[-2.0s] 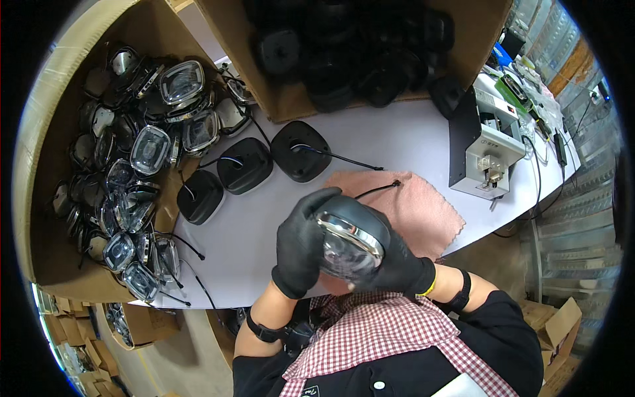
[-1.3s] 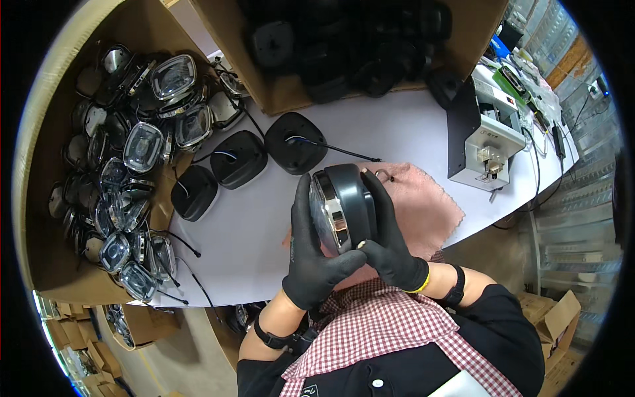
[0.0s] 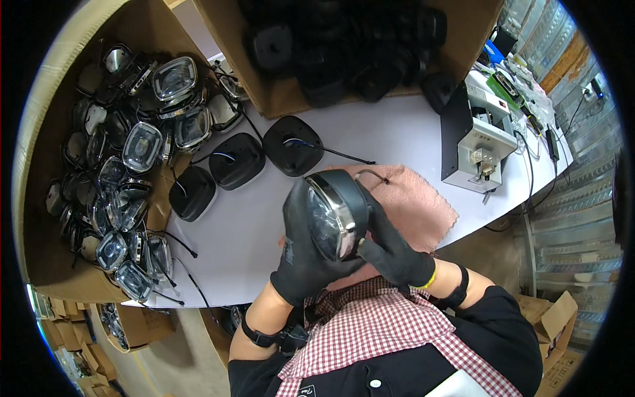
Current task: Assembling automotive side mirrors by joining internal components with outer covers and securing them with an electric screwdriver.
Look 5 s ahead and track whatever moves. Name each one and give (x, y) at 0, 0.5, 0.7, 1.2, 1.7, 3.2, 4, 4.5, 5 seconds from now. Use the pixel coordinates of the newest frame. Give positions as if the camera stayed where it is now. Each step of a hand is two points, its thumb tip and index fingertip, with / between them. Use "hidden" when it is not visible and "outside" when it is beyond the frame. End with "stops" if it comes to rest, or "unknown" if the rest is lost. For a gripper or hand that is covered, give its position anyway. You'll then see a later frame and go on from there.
black housing with chrome rim and wire: (335, 213) (354, 226) (356, 226) (347, 228) (350, 237) (249, 215) (272, 229) (327, 222) (328, 225)
left hand: (364, 255)/(313, 184) (344, 233)/(320, 179) (345, 232)/(329, 190) (358, 262)/(313, 195) (354, 274)/(306, 223) (245, 252)/(213, 233) (297, 264)/(258, 217) (328, 253)/(296, 199) (341, 258)/(300, 197)
right hand: (359, 248)/(351, 190) (346, 266)/(355, 201) (349, 271)/(358, 211) (354, 272)/(357, 195) (366, 264)/(348, 190) (319, 238)/(306, 199) (288, 264)/(280, 175) (326, 263)/(338, 168) (337, 242)/(342, 174)

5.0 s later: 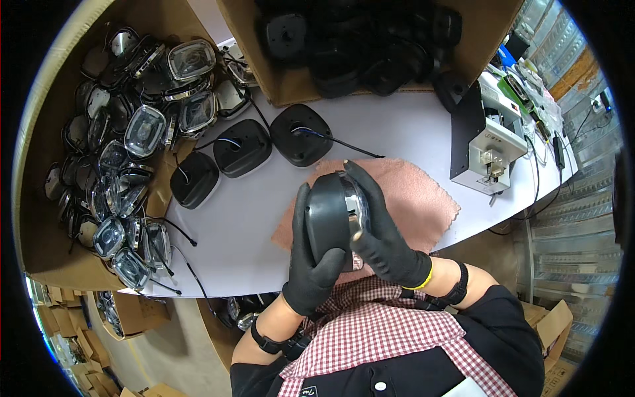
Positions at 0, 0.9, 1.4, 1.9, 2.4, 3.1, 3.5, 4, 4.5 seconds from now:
black housing with chrome rim and wire: (335, 218) (348, 210) (348, 213) (356, 210) (362, 210) stops
left hand: (347, 253)/(305, 188) (356, 243)/(314, 189) (312, 216)/(340, 204) (366, 248)/(336, 186) (364, 257)/(341, 188) (360, 261)/(337, 185) (363, 262)/(339, 185) (379, 264)/(340, 183) (371, 241)/(316, 192)
right hand: (344, 237)/(351, 166) (346, 227)/(355, 164) (369, 232)/(351, 166) (357, 245)/(367, 158) (363, 251)/(376, 162) (367, 241)/(377, 156) (370, 243)/(380, 157) (378, 255)/(382, 158) (349, 262)/(371, 178)

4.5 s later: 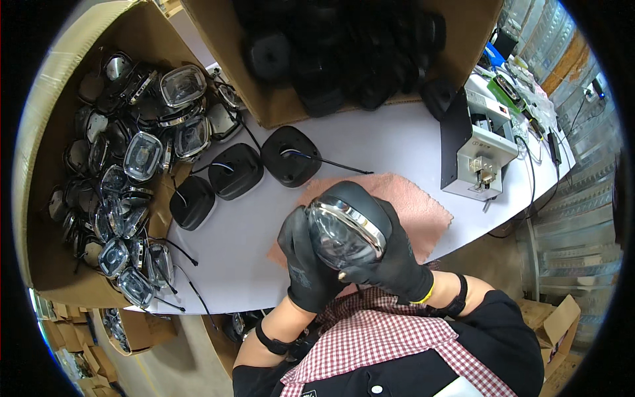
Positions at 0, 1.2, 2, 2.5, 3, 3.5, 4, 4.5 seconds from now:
black housing with chrome rim and wire: (348, 226) (352, 224) (350, 231) (352, 234) (350, 226) (350, 224) (351, 220) (356, 213)
left hand: (362, 257)/(304, 213) (358, 255)/(320, 198) (365, 285)/(319, 200) (364, 283)/(326, 203) (367, 269)/(326, 197) (365, 260)/(331, 191) (367, 256)/(336, 188) (355, 258)/(351, 210)
right hand: (338, 279)/(356, 197) (347, 269)/(364, 177) (349, 284)/(369, 180) (364, 270)/(368, 184) (368, 230)/(363, 183) (369, 214)/(354, 188) (361, 219)/(351, 188) (344, 258)/(349, 191)

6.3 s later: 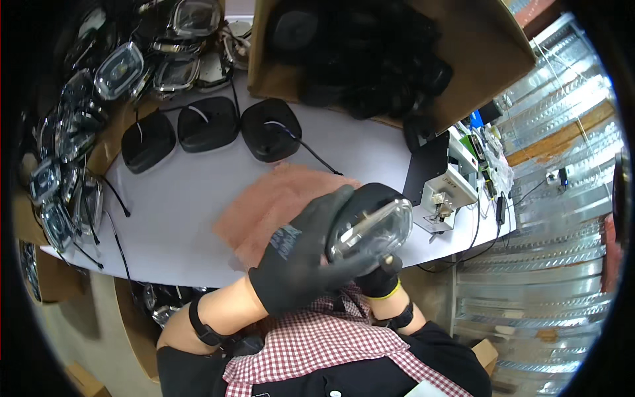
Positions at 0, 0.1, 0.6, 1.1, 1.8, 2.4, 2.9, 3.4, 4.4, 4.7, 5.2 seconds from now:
black housing with chrome rim and wire: (369, 226) (377, 232) (343, 270) (344, 232) (347, 241) (344, 238) (346, 237) (346, 238) (339, 219) (339, 219) (345, 218)
black electric screwdriver: hidden hidden hidden hidden (508, 240) (502, 211) (488, 233) (471, 231) (509, 231) (504, 222) (464, 258)
left hand: (365, 266)/(346, 199) (340, 246)/(335, 203) (360, 267)/(361, 248) (357, 235)/(346, 207) (357, 245)/(343, 207) (356, 234)/(345, 207) (360, 236)/(344, 208) (361, 232)/(335, 206) (346, 210)/(334, 191) (345, 208)/(337, 193) (357, 206)/(338, 191)
right hand: (383, 251)/(360, 211) (361, 260)/(377, 222) (342, 285)/(332, 289) (454, 205)/(468, 192) (529, 248)/(535, 231) (482, 198)/(503, 184) (508, 239)/(515, 215) (481, 248)/(484, 223) (522, 228)/(529, 216) (492, 212)/(505, 206) (483, 279)/(489, 251)

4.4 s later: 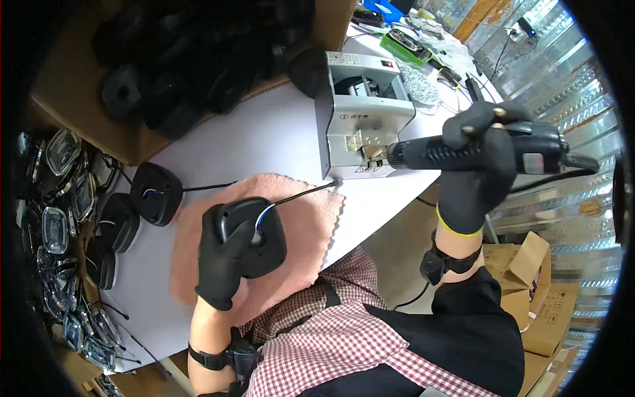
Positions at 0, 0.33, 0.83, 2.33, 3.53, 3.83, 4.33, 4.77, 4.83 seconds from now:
black electric screwdriver: (474, 151) (450, 148) (363, 271) (448, 231) (261, 244) (246, 267) (277, 265) (466, 159) (462, 159)
left hand: (248, 227)/(236, 209) (245, 226)/(239, 209) (253, 218)/(240, 206) (254, 229)/(243, 211) (262, 230)/(254, 213) (272, 239)/(250, 214) (266, 239)/(241, 208) (267, 230)/(263, 205) (266, 228)/(261, 204)
right hand: (497, 137)/(500, 108) (421, 139)/(437, 118) (407, 307)/(409, 248) (501, 249)/(496, 220) (323, 289)/(290, 202) (239, 293)/(249, 244) (397, 285)/(394, 203) (479, 138)/(489, 120) (470, 135)/(479, 115)

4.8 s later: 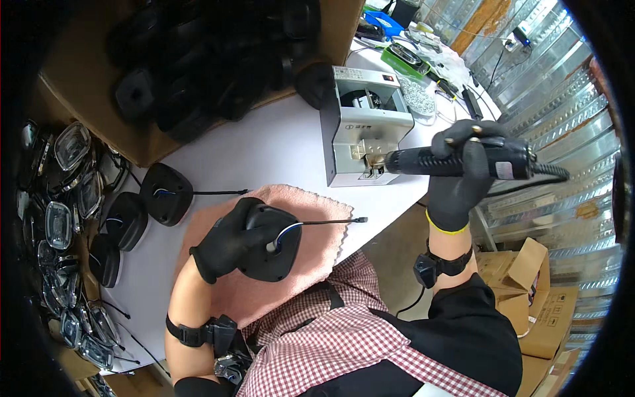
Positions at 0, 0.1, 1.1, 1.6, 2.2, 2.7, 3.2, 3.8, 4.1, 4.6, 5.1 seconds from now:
black housing with chrome rim and wire: (268, 242) (270, 241) (273, 239) (273, 238) (233, 352) (240, 382) hidden hidden hidden hidden hidden
black housing with chrome rim and wire: (166, 194) (166, 194) (166, 194) (166, 194) (166, 194) (166, 194) (166, 194) (188, 187) (185, 190) (231, 252) (237, 265)
black electric screwdriver: (458, 161) (455, 161) (324, 315) (315, 331) (407, 221) (367, 218) (416, 200) (436, 192) (436, 192) (476, 175) (435, 152)
left hand: (275, 230)/(270, 208) (274, 228)/(268, 208) (272, 226)/(259, 213) (281, 232)/(265, 210) (220, 345)/(221, 320) (230, 368)/(226, 372) (163, 250)/(151, 231) (192, 194)/(188, 177) (180, 192)/(165, 169) (214, 261)/(203, 240) (248, 287)/(240, 248)
right hand: (470, 142)/(478, 126) (461, 139)/(469, 122) (347, 354)/(350, 305) (318, 362)/(295, 358) (453, 217)/(445, 182) (407, 205)/(404, 172) (440, 176)/(436, 158) (457, 176)/(456, 160) (460, 175)/(459, 157) (504, 166)/(505, 147) (389, 169)/(401, 144)

